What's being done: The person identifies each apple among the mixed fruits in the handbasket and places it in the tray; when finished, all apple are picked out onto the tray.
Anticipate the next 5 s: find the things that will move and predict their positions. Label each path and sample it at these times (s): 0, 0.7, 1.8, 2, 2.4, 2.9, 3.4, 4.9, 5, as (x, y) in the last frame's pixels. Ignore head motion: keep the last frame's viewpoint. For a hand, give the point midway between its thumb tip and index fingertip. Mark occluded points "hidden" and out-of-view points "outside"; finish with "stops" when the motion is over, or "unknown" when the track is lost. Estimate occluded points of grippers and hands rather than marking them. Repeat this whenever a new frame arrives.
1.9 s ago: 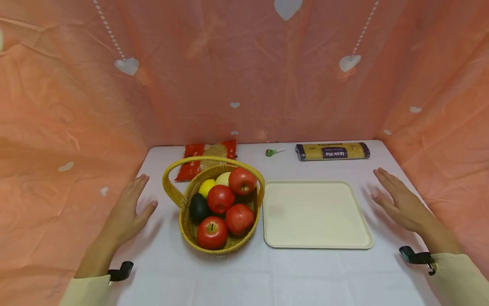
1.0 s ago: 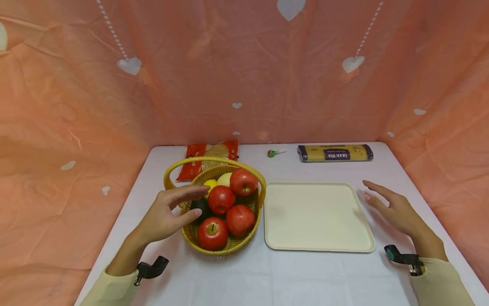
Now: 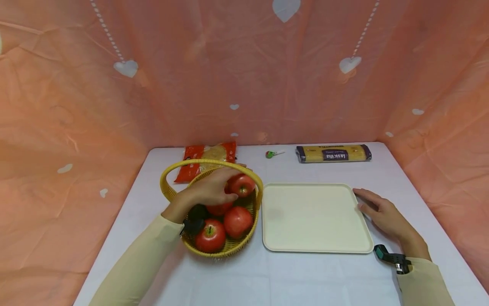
red apple: (241, 184) (235, 182) (266, 217) (285, 219) (315, 215) (335, 205) (342, 200) stops
left hand: (241, 186) (233, 184) (267, 216) (286, 218) (318, 213) (334, 204) (341, 197) (227, 239) (215, 239)

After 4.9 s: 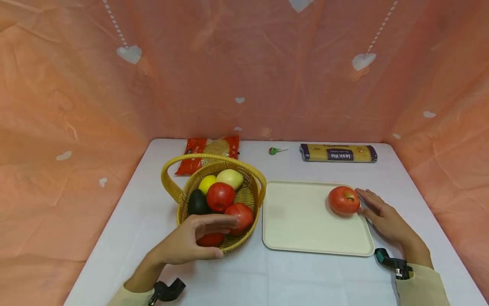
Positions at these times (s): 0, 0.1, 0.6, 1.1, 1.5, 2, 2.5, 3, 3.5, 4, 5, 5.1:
red apple: (210, 235) (210, 235) (210, 235) (211, 231) (210, 231) (207, 219) (239, 222) (288, 232) (324, 231) (347, 232) (359, 232) (359, 232)
left hand: (228, 236) (216, 235) (208, 225) (213, 230) (212, 230) (211, 217) (242, 219) (291, 232) (326, 227) (347, 230) (356, 234) (352, 238)

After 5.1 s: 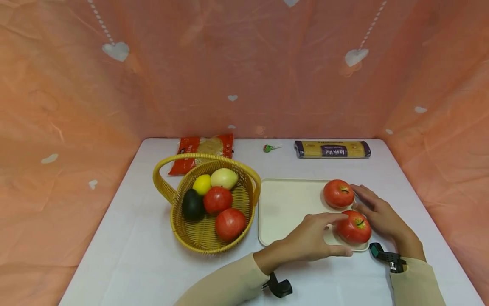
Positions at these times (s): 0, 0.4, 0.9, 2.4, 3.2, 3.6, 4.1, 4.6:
red apple: (218, 201) (218, 201) (218, 201) (219, 197) (233, 214) (265, 218) (292, 216) (308, 201)
left hand: (348, 235) (307, 243) (231, 207) (219, 199) (234, 212) (263, 216) (291, 214) (307, 199)

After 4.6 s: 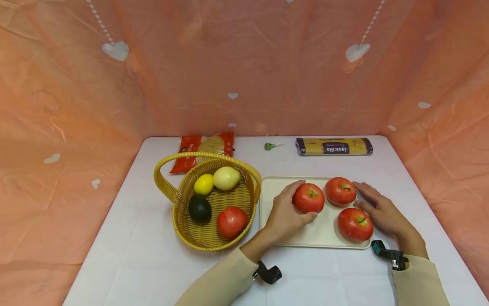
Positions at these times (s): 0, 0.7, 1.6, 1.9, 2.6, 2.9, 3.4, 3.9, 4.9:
red apple: (309, 199) (312, 190) stops
red apple: (232, 222) (232, 222) (232, 222) (232, 222) (232, 222) (233, 219) (234, 211) (230, 207) (229, 204)
left hand: (308, 197) (311, 188) (308, 199) (294, 222) (228, 215) (235, 214) (233, 207) (230, 206) (229, 204)

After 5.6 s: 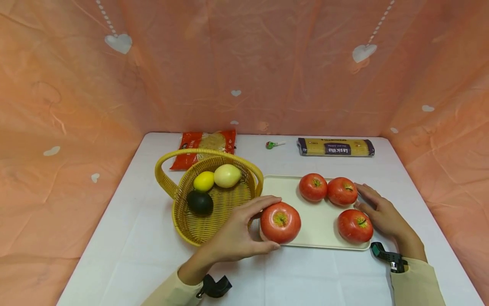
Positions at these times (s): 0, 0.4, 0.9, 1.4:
red apple: (280, 223) (304, 220) (313, 222) (321, 218)
left hand: (278, 224) (304, 221) (311, 221) (319, 216)

